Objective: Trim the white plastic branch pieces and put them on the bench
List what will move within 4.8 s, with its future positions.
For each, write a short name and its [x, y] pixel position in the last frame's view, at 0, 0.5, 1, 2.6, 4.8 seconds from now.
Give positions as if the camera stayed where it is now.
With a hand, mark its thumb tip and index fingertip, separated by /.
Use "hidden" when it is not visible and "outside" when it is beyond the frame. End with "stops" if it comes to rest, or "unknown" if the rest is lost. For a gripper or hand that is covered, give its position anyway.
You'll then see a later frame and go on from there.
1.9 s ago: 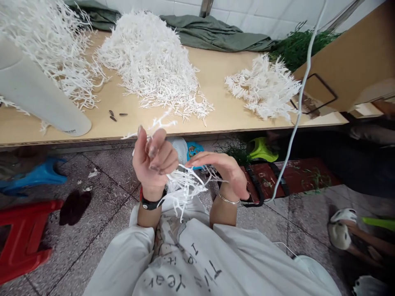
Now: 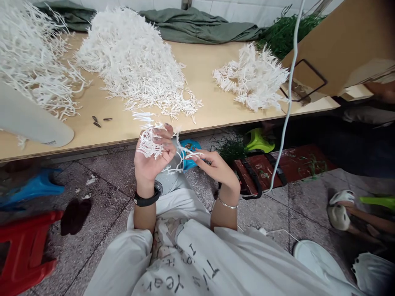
white plastic branch sprig: [157, 145] [167, 149] [199, 166] [197, 154] [136, 159]
left hand: [151, 129]/[160, 125] [167, 135]/[177, 137] [175, 137]/[195, 148] [193, 160]/[201, 147] unknown
right hand: [191, 159]/[186, 164] [236, 151]/[222, 141] [199, 205]/[196, 142] [202, 155]/[198, 126] [148, 190]/[161, 197]

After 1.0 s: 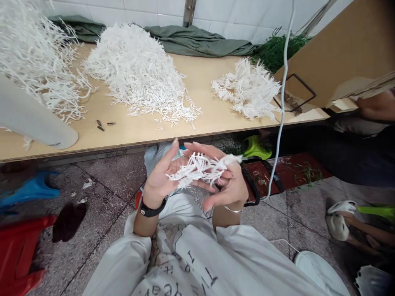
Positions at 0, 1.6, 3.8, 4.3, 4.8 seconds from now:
white plastic branch sprig: [199, 169] [197, 158] [139, 161] [143, 162] [149, 148]
left hand: [177, 141]/[195, 152] [193, 163]/[201, 151] unknown
right hand: [199, 206]/[196, 146] [202, 158]/[198, 132] [150, 191]/[162, 198] [180, 195]/[169, 195] [155, 194]/[171, 185]

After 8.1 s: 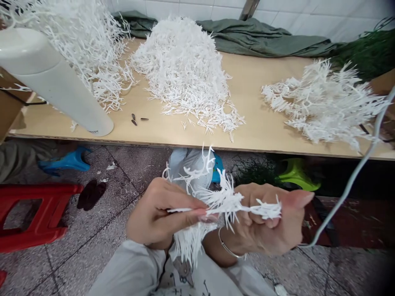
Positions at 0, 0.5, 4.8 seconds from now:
small white plastic offcut: [267, 210] [349, 181] hidden
right hand: [302, 190]/[269, 221] [393, 193]/[321, 190] [279, 179]/[268, 163]

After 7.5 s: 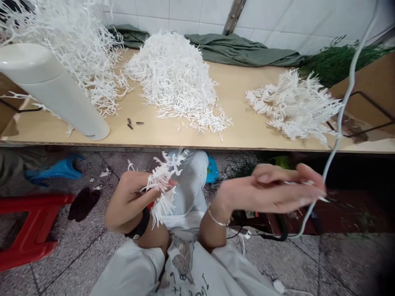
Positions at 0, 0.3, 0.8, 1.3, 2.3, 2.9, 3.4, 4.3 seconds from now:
white plastic branch sprig: hidden [163, 176] [177, 170] [182, 173] [180, 153] [193, 154] [199, 160] [180, 160]
right hand: [310, 177]/[289, 156] [200, 132]/[214, 115] [187, 164]/[189, 147] [206, 157]/[201, 160] [194, 165]/[190, 158] [185, 175]/[180, 171] [182, 183]/[174, 178] [203, 158]/[191, 161]

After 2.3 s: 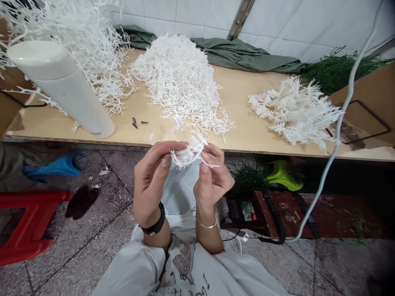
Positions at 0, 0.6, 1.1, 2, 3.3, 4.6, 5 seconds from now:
white plastic branch sprig: [190, 153] [202, 154] [209, 160] [188, 160] [200, 167] [197, 178] [204, 178]
left hand: [171, 157]/[185, 149] [182, 166]/[181, 161] [196, 172]/[191, 154] [188, 162]/[186, 160] [198, 154]/[197, 160] unknown
right hand: [202, 165]/[200, 158] [192, 174]/[190, 170] [191, 182]/[183, 177] [211, 158]/[198, 161] [213, 168]/[215, 173] [199, 170]/[201, 179] [226, 170]/[220, 181]

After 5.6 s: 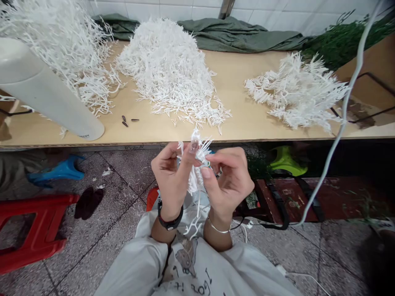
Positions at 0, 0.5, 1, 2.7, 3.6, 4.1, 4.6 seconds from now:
white plastic branch sprig: [195, 164] [193, 166] [194, 168] [203, 188] [176, 173] [177, 176] [179, 170]
left hand: [195, 143]/[193, 154] [196, 144]/[192, 158] [192, 145]/[189, 159] [196, 149]/[196, 163] [161, 141]/[164, 151] [158, 141]/[164, 152] [168, 137]/[169, 161]
right hand: [202, 165]/[206, 159] [196, 165]/[195, 162] [198, 166]/[197, 167] unknown

